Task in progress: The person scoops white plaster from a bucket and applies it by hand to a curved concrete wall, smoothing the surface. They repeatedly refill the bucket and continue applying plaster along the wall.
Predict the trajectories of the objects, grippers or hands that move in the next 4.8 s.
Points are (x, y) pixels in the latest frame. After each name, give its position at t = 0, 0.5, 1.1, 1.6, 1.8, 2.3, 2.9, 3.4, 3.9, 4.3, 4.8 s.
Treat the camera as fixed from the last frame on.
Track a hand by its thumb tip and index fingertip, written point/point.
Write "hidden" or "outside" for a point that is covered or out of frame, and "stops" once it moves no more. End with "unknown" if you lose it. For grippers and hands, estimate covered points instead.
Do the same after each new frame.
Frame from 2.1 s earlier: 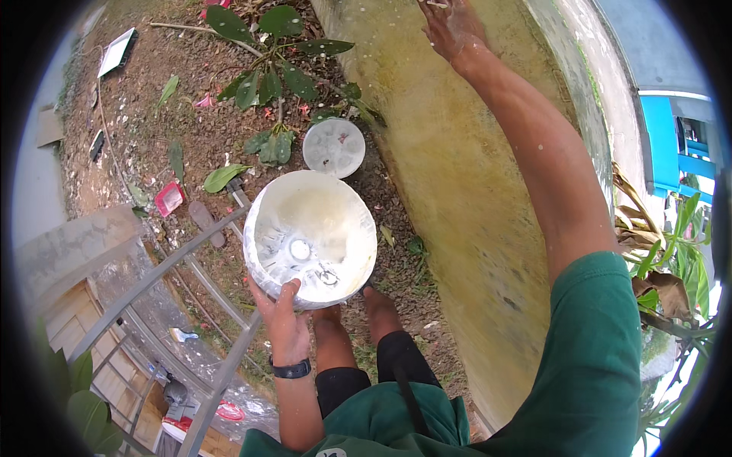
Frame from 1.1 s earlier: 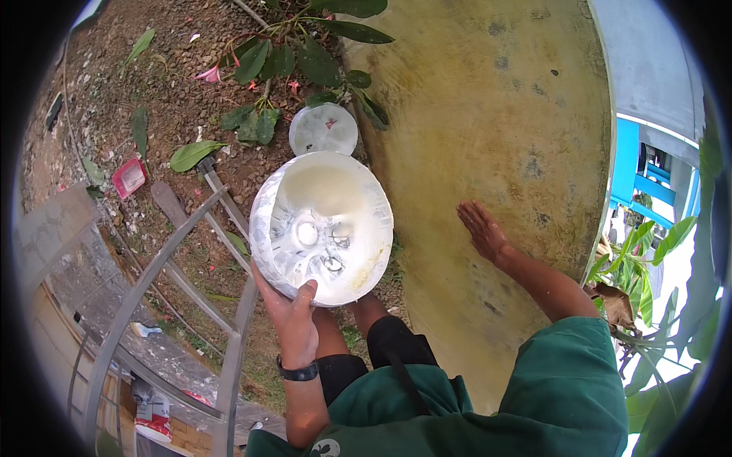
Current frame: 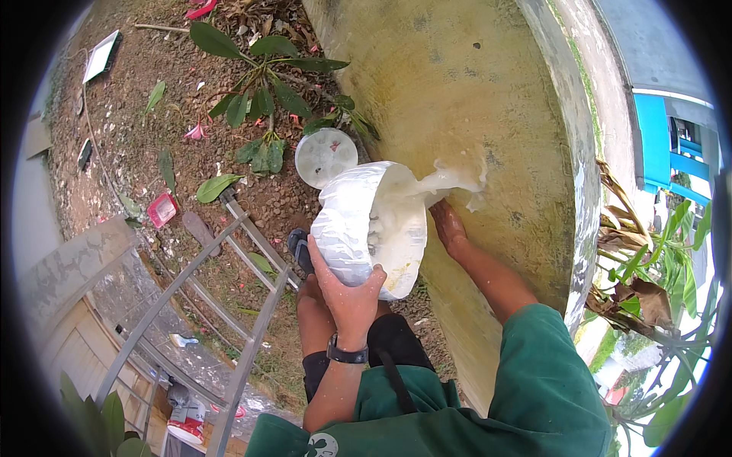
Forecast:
white plastic bowl-shaped bucket: (368, 231) (296, 233) (271, 230) (276, 230) (287, 244) (297, 255) (296, 295) (309, 318) (315, 333) (315, 348) (335, 345)
left hand: (377, 270)/(312, 238) (296, 278)/(247, 258) (272, 264)/(228, 249) (273, 269)/(233, 254) (282, 279)/(248, 267) (293, 292)/(260, 285) (293, 329)/(263, 321) (305, 351)/(276, 338) (315, 367)/(282, 351) (319, 375)/(284, 363) (334, 381)/(307, 369)
right hand: (439, 224)/(429, 206) (414, 139)/(400, 110) outside (436, 236)/(424, 219) (455, 273)/(441, 262) (407, 188)/(396, 170) (411, 155)/(400, 134) (474, 264)/(465, 244) (518, 308)/(506, 284) (479, 270)/(468, 252) (442, 255)/(436, 238)

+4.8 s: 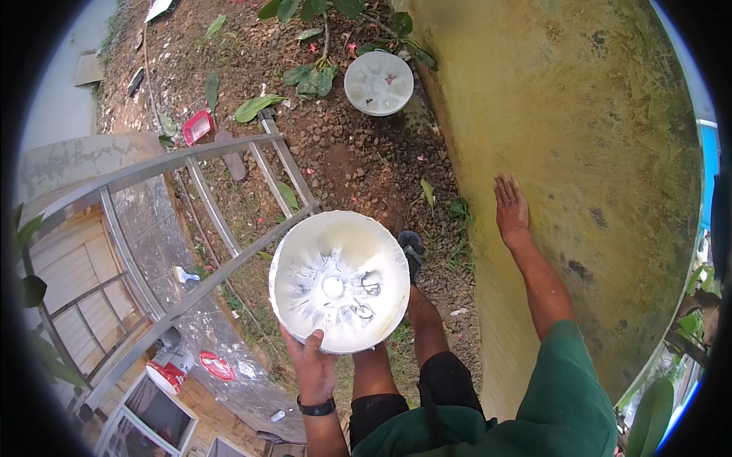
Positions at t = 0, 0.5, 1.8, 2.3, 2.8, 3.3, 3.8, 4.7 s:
white plastic bowl-shaped bucket: (340, 282) (352, 287) (345, 294) (368, 285) (357, 282) (347, 282) (434, 227) (350, 269)
left hand: (321, 333)/(292, 309) (331, 340)/(316, 313) (330, 340)/(313, 319) (344, 331)/(335, 310) (337, 326)/(331, 309) (329, 328)/(311, 306) (429, 281)/(366, 232) (334, 316)/(294, 285)
right hand: (503, 207)/(497, 184) (476, 120)/(466, 96) unknown

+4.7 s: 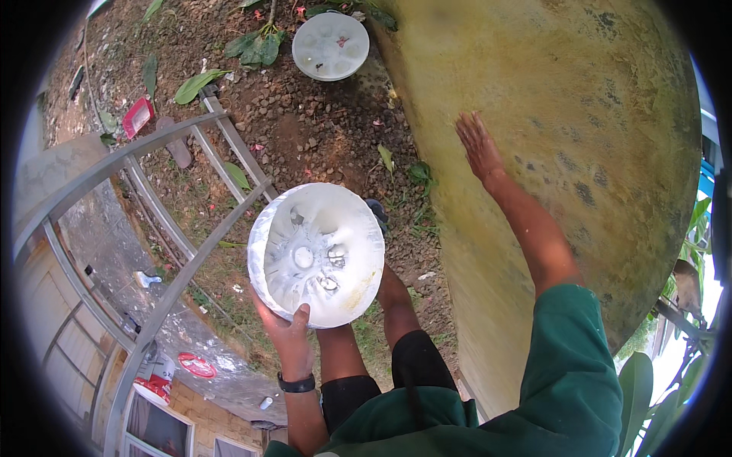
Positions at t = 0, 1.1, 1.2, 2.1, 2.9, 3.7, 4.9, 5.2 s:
white plastic bowl-shaped bucket: (317, 255) (204, 125) (185, 107) hidden hidden hidden hidden hidden
left hand: (308, 310)/(259, 281) (188, 176)/(174, 181) (166, 157)/(158, 167) unknown
right hand: (467, 155)/(455, 127) (446, 65)/(432, 47) (445, 69)/(434, 56) outside unknown

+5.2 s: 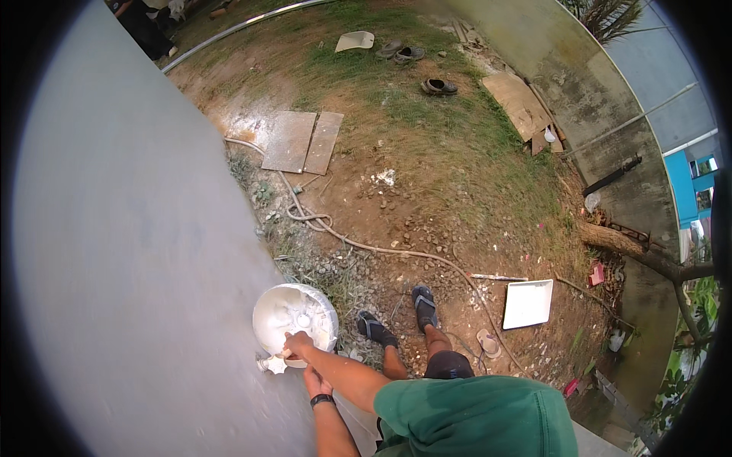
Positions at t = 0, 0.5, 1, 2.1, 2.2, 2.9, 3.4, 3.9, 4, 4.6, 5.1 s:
white plastic bowl-shaped bucket: (295, 323) (288, 308) (276, 300) (282, 300) (281, 299) (286, 303) (300, 297) (292, 303) (292, 307) (295, 310) (305, 310)
left hand: (312, 359)/(318, 352) (298, 346)/(302, 343) (296, 329)/(298, 328) (341, 302)/(342, 300) (340, 301)/(342, 300) (332, 300)/(336, 299) (325, 293)/(329, 292) (294, 312)/(301, 309) (292, 321)/(300, 318) (298, 343)/(304, 336) (315, 347)/(317, 339)
right hand: (281, 331)/(284, 342) (293, 329)/(287, 321) (519, 379)/(515, 382) (467, 402)/(470, 396) (467, 404)/(469, 398) (463, 382)/(466, 380) (456, 395)/(457, 396) (441, 417)/(443, 413) (445, 416)/(448, 411) (485, 381)/(486, 373) (489, 373)/(489, 367)

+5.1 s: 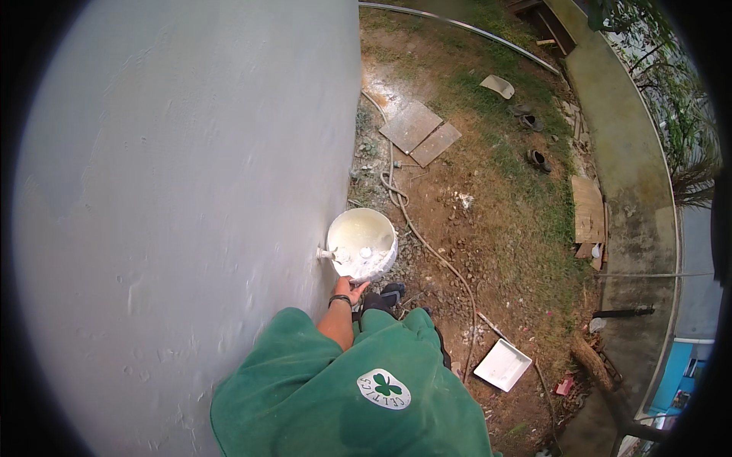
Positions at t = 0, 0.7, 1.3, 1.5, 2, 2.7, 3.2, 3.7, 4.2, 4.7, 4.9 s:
left hand: (349, 275)/(352, 273) (351, 279)/(358, 276) (353, 286)/(356, 284) (349, 279)/(352, 280) (343, 282)/(351, 279) (343, 289)/(348, 287) (346, 290)/(351, 290) (351, 290)/(354, 289) (360, 284)/(363, 283) stops
right hand: (453, 387)/(455, 383) (357, 273)/(346, 242) (333, 260)/(335, 258) (333, 259)/(333, 260) (337, 260)/(335, 255) (341, 263)/(336, 254) (341, 263)/(336, 253) (341, 263)/(337, 254) (349, 267)/(340, 249) (347, 256)/(343, 248) (345, 256)/(344, 250)

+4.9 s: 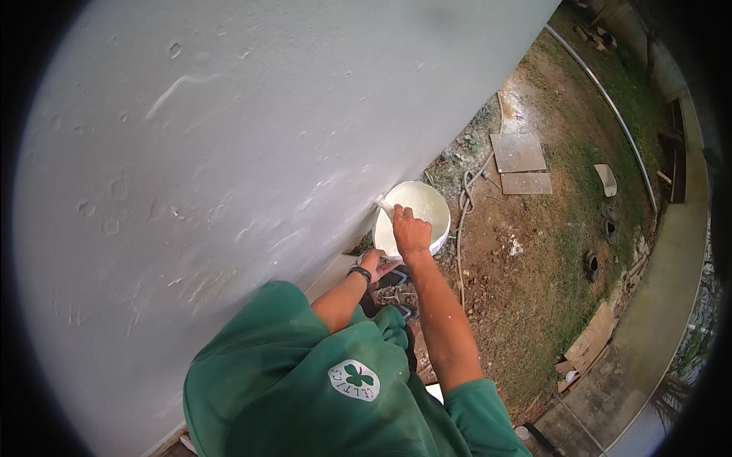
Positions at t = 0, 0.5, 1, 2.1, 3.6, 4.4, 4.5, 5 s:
white plastic bowl-shaped bucket: (413, 221) (399, 222) (403, 216) (402, 210) (416, 221) (444, 278) (453, 302) (449, 438)
left hand: (386, 252)/(388, 249) (370, 249)/(374, 249) (372, 237)/(378, 240) (374, 232)/(380, 235) (380, 242)/(383, 244) (404, 289)/(410, 285) (413, 307)/(421, 301) (439, 411)/(448, 409)
right hand: (399, 219)/(402, 213) (388, 219)/(392, 212) (385, 216)/(391, 210) (389, 221)/(392, 205) (417, 235)/(410, 244) (370, 400)/(365, 400) (369, 403)/(365, 403) outside/(425, 454)

